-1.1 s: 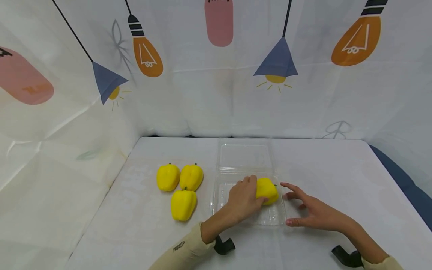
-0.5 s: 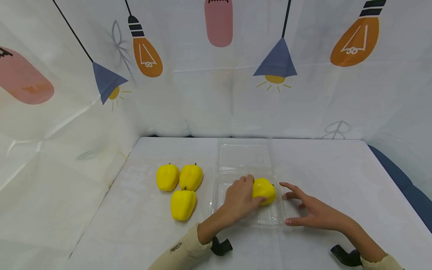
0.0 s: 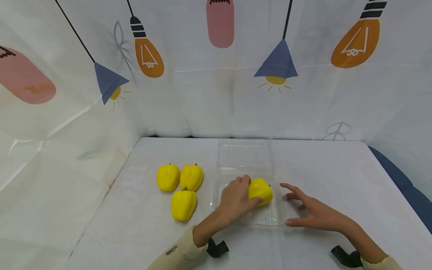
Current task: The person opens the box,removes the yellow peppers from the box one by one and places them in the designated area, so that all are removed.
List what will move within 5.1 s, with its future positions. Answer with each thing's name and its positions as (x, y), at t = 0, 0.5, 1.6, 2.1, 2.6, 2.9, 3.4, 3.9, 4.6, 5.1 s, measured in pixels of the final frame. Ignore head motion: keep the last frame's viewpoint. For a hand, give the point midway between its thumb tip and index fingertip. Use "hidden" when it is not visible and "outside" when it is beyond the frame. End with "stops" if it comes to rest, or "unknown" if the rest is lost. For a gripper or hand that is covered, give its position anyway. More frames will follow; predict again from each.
yellow bell pepper: (260, 192) (254, 191) (243, 188) (237, 186) (230, 187) (223, 186) (213, 186) (201, 187) (186, 186) (174, 190)
left hand: (259, 194) (253, 193) (242, 190) (236, 190) (229, 190) (222, 190) (211, 189) (197, 189) (182, 189) (169, 190)

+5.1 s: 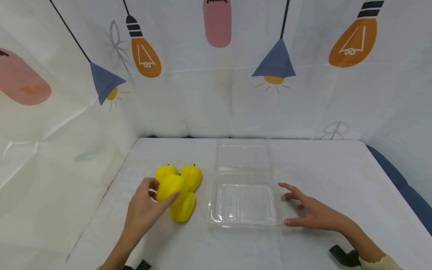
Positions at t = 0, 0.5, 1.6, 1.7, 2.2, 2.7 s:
yellow bell pepper: (172, 191) (166, 194) (155, 201) (156, 203) (158, 205) (159, 205)
left hand: (167, 191) (159, 193) (149, 203) (149, 205) (152, 207) (154, 206)

